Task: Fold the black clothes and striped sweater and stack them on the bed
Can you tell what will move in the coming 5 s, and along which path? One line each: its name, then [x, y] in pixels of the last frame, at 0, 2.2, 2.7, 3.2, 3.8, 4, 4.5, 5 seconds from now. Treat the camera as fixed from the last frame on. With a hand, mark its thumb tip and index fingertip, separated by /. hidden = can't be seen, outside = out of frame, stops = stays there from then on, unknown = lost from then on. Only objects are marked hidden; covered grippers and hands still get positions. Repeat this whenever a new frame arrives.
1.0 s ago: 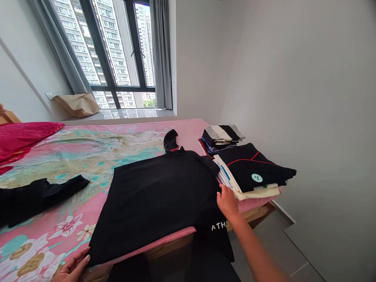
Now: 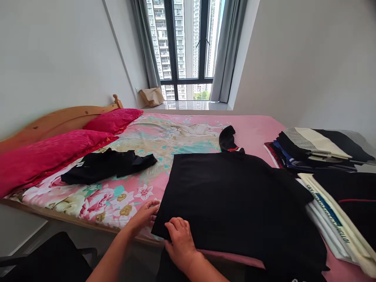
black long-sleeved top with white lettering: [232, 204] [216, 192] [222, 188] [220, 176] stops
left hand: [162, 204]/[160, 203] [176, 159]/[174, 161] [175, 152]/[173, 155] [185, 168]/[187, 162] [203, 182]/[204, 174] [186, 171]/[184, 164] [189, 157]/[186, 152] [189, 159]/[188, 154]

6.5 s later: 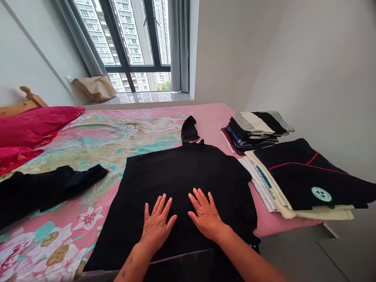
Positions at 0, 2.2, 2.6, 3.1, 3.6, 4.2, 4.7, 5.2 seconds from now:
black long-sleeved top with white lettering: [179, 197] [178, 188] [176, 194] [176, 194] [174, 193] [175, 193] [174, 190] [183, 188]
left hand: [166, 216]/[164, 200] outside/[226, 280] outside outside outside outside outside/[190, 270] outside/[111, 260]
right hand: [198, 207]/[197, 192] outside outside outside outside outside outside outside

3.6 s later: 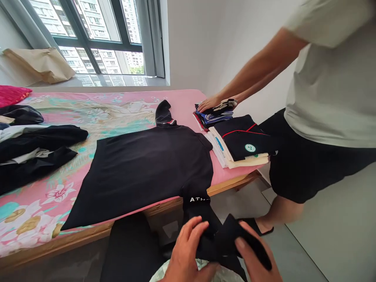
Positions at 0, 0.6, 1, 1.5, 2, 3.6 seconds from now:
left hand: [209, 258]/[209, 223] [202, 218]/[210, 215] [153, 223]/[155, 207] [82, 235]/[86, 218] [66, 237]/[75, 222] [75, 235]/[83, 216]
right hand: [238, 238]/[234, 224] [218, 229]/[211, 204] [215, 235]/[206, 218] [208, 213]/[205, 207] [203, 211]/[202, 207] [202, 208]/[200, 206]

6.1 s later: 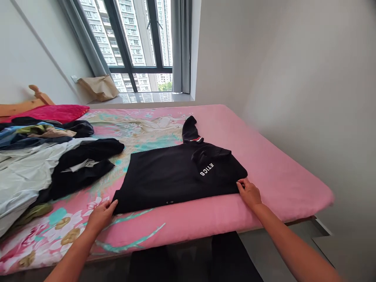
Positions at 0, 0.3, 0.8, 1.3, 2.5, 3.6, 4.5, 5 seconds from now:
black long-sleeved top with white lettering: [179, 175] [180, 175] [185, 193] [188, 193] [187, 195] [186, 193] [186, 192] [181, 193]
left hand: [116, 206]/[115, 209] [116, 204]/[111, 214] [110, 234]/[103, 246] [116, 233]/[110, 236] [141, 234]/[141, 219] [155, 215]/[156, 209] [132, 213]/[132, 217] [145, 219]/[149, 209]
right hand: [238, 183]/[238, 183] [238, 183]/[239, 184] [253, 203]/[254, 203] [189, 242]/[179, 229] [181, 238]/[179, 219] [171, 208]/[171, 203] [167, 217]/[171, 207] [177, 222]/[173, 208]

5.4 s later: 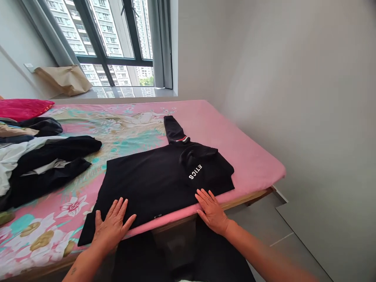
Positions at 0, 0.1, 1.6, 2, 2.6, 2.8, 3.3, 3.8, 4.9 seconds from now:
black long-sleeved top with white lettering: [162, 182] [162, 182] [182, 169] [172, 179] [165, 182] [163, 180] [169, 178] [169, 181] hidden
left hand: [132, 214]/[129, 199] [143, 211]/[143, 195] [214, 139]/[212, 139] [133, 125]/[135, 130] [131, 153]/[130, 152] [148, 126]/[148, 126] [109, 155]/[109, 161] [115, 224]/[116, 206] unknown
right hand: [197, 209]/[193, 195] [201, 210]/[197, 196] [212, 202]/[207, 191] [211, 202]/[206, 192] [208, 205]/[202, 196] [194, 211]/[184, 206] [172, 204]/[171, 191] [172, 206]/[176, 204] [177, 204]/[172, 199]

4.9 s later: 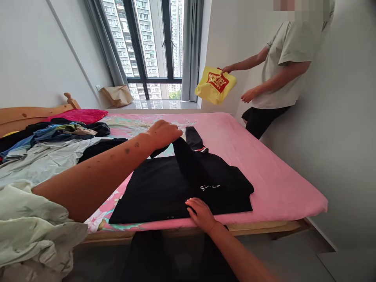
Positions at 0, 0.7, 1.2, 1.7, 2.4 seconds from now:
black long-sleeved top with white lettering: hidden [183, 187] [182, 186] [188, 180] [186, 187]
right hand: [190, 209]/[185, 203] [211, 181]/[214, 174] [219, 175]/[220, 174] [204, 198]/[196, 194] [198, 210]/[192, 202]

